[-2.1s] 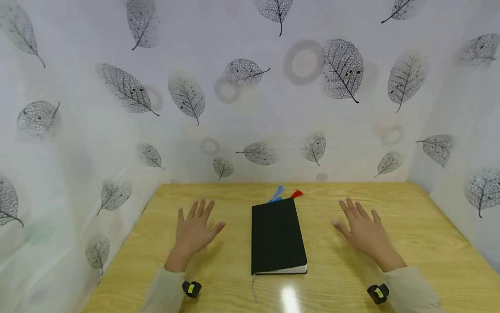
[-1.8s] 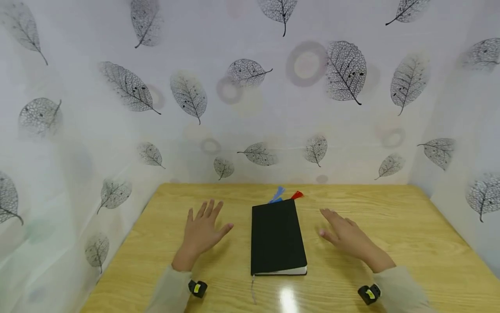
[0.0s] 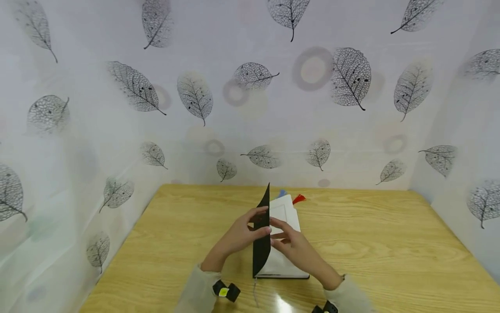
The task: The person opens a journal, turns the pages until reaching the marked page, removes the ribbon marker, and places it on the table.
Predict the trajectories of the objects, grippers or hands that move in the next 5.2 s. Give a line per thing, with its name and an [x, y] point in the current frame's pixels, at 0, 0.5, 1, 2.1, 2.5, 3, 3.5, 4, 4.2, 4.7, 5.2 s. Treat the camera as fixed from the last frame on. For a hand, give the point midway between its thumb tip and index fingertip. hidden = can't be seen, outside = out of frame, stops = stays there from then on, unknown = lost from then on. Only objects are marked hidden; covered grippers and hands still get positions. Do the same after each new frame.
black hardcover journal: [277, 237] [275, 236] [271, 237] [256, 237] stops
left hand: [270, 217] [263, 215] [247, 216] [215, 223] [218, 224] [217, 220] [215, 218] [214, 218] [222, 224] [226, 232] [217, 229]
right hand: [270, 229] [265, 239] [295, 227] [277, 229] [269, 226] [252, 234] [242, 250] [239, 253] [238, 255] [262, 239] [280, 237]

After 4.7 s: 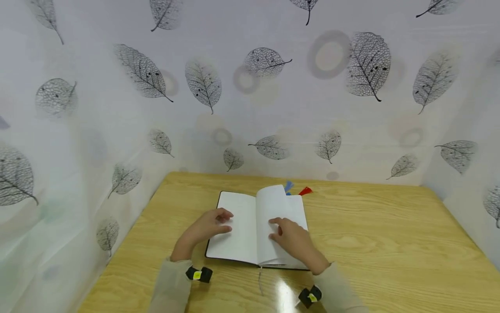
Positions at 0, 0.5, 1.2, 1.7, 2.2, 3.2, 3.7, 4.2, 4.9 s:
left hand: [232, 223] [224, 219] [217, 210] [217, 204] [227, 214] [231, 228] stops
right hand: [269, 231] [287, 230] [258, 226] [240, 244] [236, 249] [252, 245] [291, 224] [301, 223] [301, 217]

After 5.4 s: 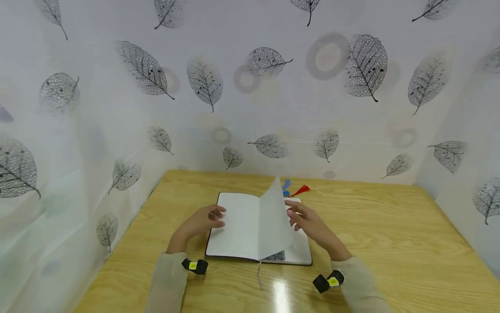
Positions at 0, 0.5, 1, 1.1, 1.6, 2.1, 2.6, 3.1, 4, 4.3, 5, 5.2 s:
pale green bookmark with blue patterned ends and tassel: [276, 255] [276, 255] [276, 255] [276, 255] [276, 255] [276, 255] [276, 255] [270, 227] [272, 227] [274, 225] [321, 205] [329, 217]
left hand: [224, 218] [221, 215] [214, 203] [215, 201] [232, 216] [234, 224] stops
right hand: [285, 209] [260, 218] [250, 227] [249, 229] [248, 233] [248, 233] [274, 205] [278, 205] [279, 202] [282, 199] [329, 180] [335, 191]

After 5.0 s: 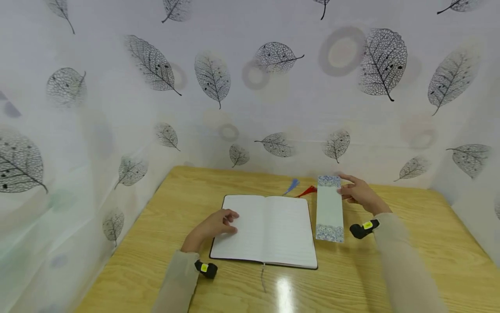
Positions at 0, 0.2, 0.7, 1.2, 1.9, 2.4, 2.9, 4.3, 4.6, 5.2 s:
pale green bookmark with blue patterned ends and tassel: [330, 208] [338, 221] [341, 232] stops
left hand: [237, 225] [237, 225] [237, 225] [237, 225] [236, 225] [237, 225] [235, 224] [230, 207] [237, 219] [239, 223]
right hand: [338, 182] [345, 194] [344, 206] [339, 200] [301, 201] [303, 204] [311, 206] [255, 235] [254, 237] [287, 204]

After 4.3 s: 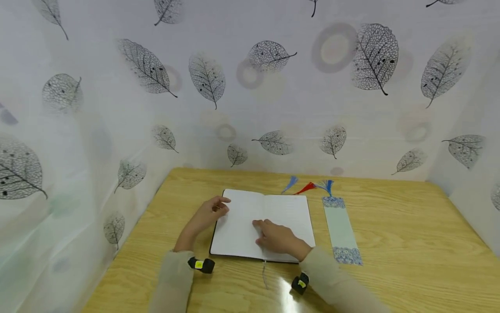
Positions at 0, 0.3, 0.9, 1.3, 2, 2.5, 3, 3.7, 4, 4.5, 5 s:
left hand: [228, 206] [236, 218] [239, 222] [238, 223] [237, 223] [237, 222] [228, 212] [233, 207] [238, 217] [240, 224] [239, 224]
right hand: [254, 233] [254, 235] [285, 201] [293, 199] [301, 204] [299, 207] [273, 223] [254, 240] [253, 242] [279, 215] [300, 200]

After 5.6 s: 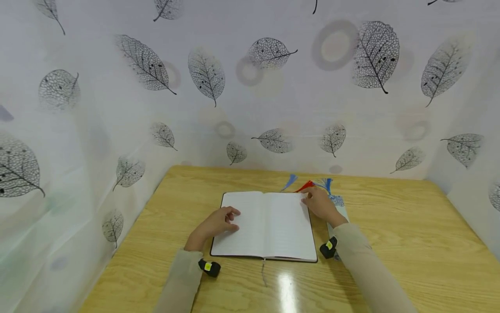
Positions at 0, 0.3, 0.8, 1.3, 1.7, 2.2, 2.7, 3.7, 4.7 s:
left hand: [239, 223] [239, 223] [239, 222] [235, 221] [227, 213] [220, 200] [229, 204] [238, 223] [239, 223]
right hand: [301, 196] [302, 197] [302, 199] [302, 197] [296, 207] [262, 228] [255, 233] [275, 217] [299, 198]

